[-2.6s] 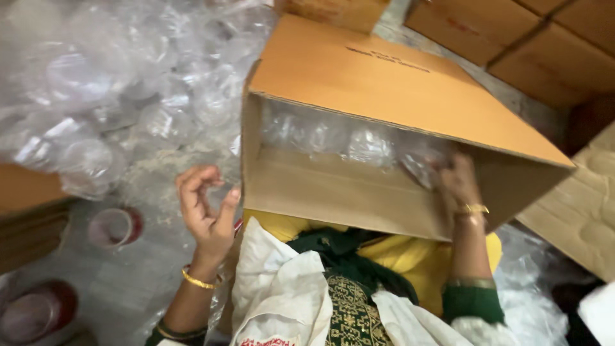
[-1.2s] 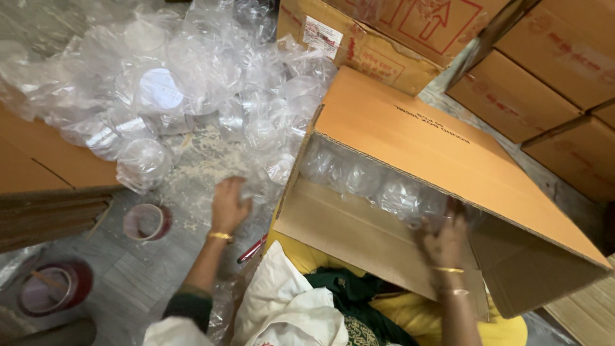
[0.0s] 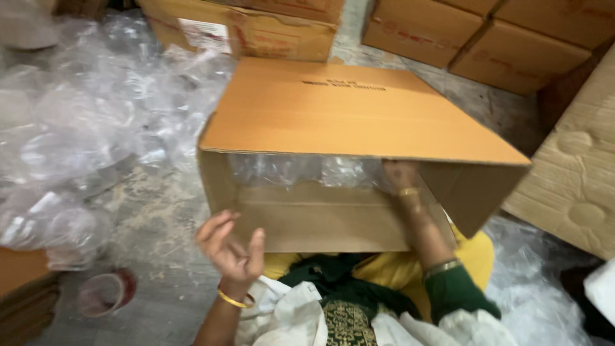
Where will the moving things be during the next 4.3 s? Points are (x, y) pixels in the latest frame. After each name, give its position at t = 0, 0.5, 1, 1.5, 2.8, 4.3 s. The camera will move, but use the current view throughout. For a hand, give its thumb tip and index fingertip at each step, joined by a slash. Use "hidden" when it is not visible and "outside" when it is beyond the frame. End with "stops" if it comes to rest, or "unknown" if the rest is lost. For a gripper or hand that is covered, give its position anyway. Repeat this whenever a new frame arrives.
bagged clear round container: hidden hidden (173, 162) (172, 220) (413, 172) hidden
left hand: (256, 230)/(225, 222) (184, 126)/(156, 99) (203, 178)/(184, 160) (184, 245)/(130, 255) (212, 245)/(186, 235) (342, 258)/(329, 214)
right hand: (379, 151)/(397, 131) (353, 187)/(364, 166) (350, 191)/(358, 172) (325, 221)/(335, 187) (402, 182)/(419, 166) (403, 169)/(435, 154)

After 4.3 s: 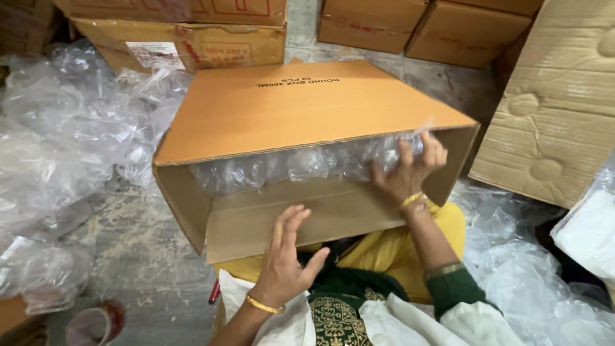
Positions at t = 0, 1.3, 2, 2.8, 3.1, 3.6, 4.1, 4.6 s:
bagged clear round container: (399, 152) (376, 151) (381, 151) (383, 157) (391, 152) (338, 214) (302, 211) (305, 211)
left hand: (323, 251)/(303, 210) (282, 251)/(280, 216) (280, 251)/(280, 218) (280, 250)/(279, 215) (280, 248)/(280, 215) (329, 242)/(311, 189) (299, 230)/(278, 196) (303, 234)/(282, 198)
right hand: (372, 156)/(398, 137) (369, 154)/(385, 126) (364, 159)/(395, 136) (363, 130)/(377, 98) (377, 136)/(390, 113) (356, 229)/(357, 187) (367, 154)/(373, 135) (378, 165)/(380, 140)

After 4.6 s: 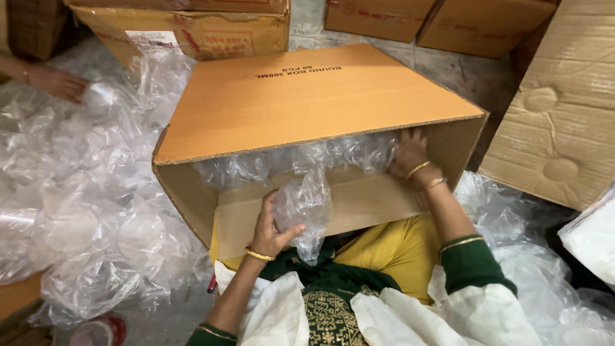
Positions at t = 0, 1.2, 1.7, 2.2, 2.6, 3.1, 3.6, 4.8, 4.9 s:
bagged clear round container: (303, 207) (309, 206) (319, 193) (414, 132) (403, 135) (414, 128) hidden hidden hidden
bagged clear round container: hidden hidden hidden hidden hidden (153, 213) (162, 229) (210, 192) (210, 192)
bagged clear round container: hidden hidden hidden hidden hidden hidden hidden (309, 164) (319, 151)
left hand: (303, 228)/(282, 192) (308, 226)/(284, 189) (327, 215)/(295, 184) (334, 237)/(336, 206) (331, 235)/(335, 213) (186, 214)/(138, 204) (213, 224)/(147, 234) (232, 218)/(187, 197) (222, 215)/(185, 197)
right hand: (383, 159)/(386, 133) (348, 136)/(362, 114) (308, 214)/(344, 169) (375, 118)/(397, 88) (360, 133)/(386, 111) (347, 212)/(334, 185) (295, 247)/(287, 195) (298, 188)/(304, 150) (316, 157)/(321, 135)

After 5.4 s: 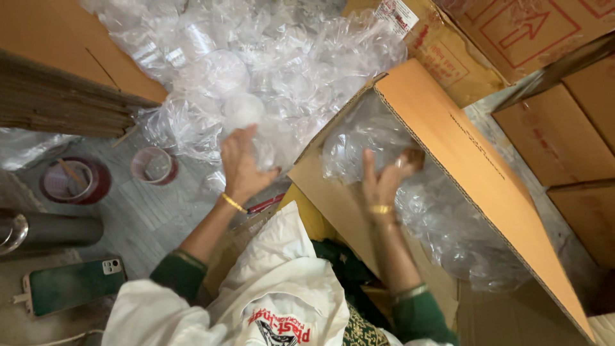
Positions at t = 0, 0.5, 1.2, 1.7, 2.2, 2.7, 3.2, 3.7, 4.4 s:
bagged clear round container: (269, 147) (355, 192) (376, 179) stops
bagged clear round container: hidden hidden (223, 156) (337, 203) (409, 179) hidden hidden hidden hidden
bagged clear round container: hidden hidden (255, 129) (255, 129) (249, 120) (266, 138) (423, 227) (408, 217) (408, 217)
bagged clear round container: hidden hidden hidden hidden hidden hidden (275, 130) (260, 138) (467, 239)
left hand: (278, 171)/(255, 127) (323, 212)/(313, 182) (241, 187)/(233, 144) (312, 195)/(313, 141) (276, 163)/(267, 123) (287, 168)/(256, 138) (284, 164)/(279, 126) (279, 164)/(248, 119) (298, 115)/(280, 81)
right hand: (365, 152)/(400, 144) (344, 214)/(390, 181) (374, 196)/(407, 176) (351, 235)/(384, 190) (395, 171)/(431, 162) (351, 224)/(405, 204) (423, 233)/(446, 226) (410, 222)/(453, 212) (462, 251)/(495, 254)

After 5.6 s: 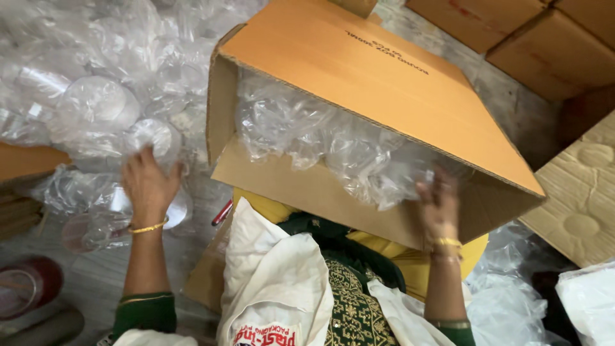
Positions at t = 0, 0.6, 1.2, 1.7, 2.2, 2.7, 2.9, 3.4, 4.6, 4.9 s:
bagged clear round container: (408, 178) (389, 170) stops
bagged clear round container: (154, 142) (163, 148) (431, 182) (411, 171) (402, 182) (402, 182) (402, 182) hidden hidden hidden
bagged clear round container: hidden hidden hidden hidden hidden hidden hidden (403, 182) (461, 182) (454, 174)
empty clear plastic bag: hidden hidden hidden hidden hidden hidden hidden (438, 224) (493, 228) (441, 306)
left hand: (183, 163)/(151, 148) (191, 181)/(133, 138) (285, 198)/(238, 157) (198, 127)/(152, 92) (214, 103)/(201, 88) (220, 119)/(194, 93) (192, 133)/(149, 108) (366, 201)/(381, 202) (430, 222)/(451, 221) (441, 309)/(459, 279)
right hand: (412, 184)/(431, 161) (377, 192)/(401, 164) (406, 207)/(429, 184) (406, 181)/(418, 161) (426, 220)/(444, 204) (438, 253)/(461, 236) (440, 253)/(471, 243) (410, 234)/(459, 247) (466, 249)/(486, 253) (446, 293)/(444, 285)

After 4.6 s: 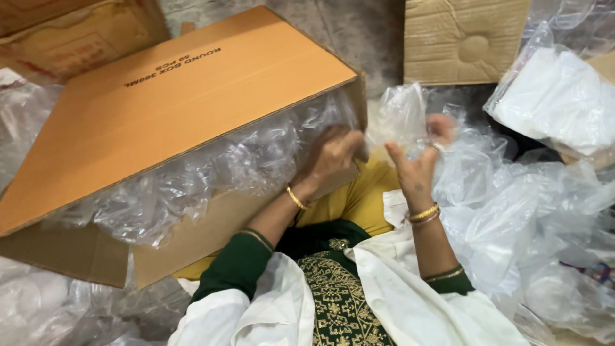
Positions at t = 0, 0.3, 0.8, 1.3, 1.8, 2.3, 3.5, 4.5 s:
empty clear plastic bag: (404, 117) (401, 223) (426, 189) (424, 185) (407, 200) (435, 223) (408, 232) (406, 187)
left hand: (358, 154)/(370, 139) (393, 231)/(387, 195) (351, 197)/(349, 190) (341, 197)/(340, 190) (378, 192)/(372, 161) (393, 178)/(394, 161) (400, 182)/(387, 144) (390, 167)/(372, 144)
right hand: (398, 152)/(416, 142) (406, 204)/(400, 199) (427, 165)/(422, 159) (425, 154)/(436, 130) (417, 204)/(423, 179) (431, 183)/(430, 184) (418, 214)/(417, 210) (436, 163)/(437, 160)

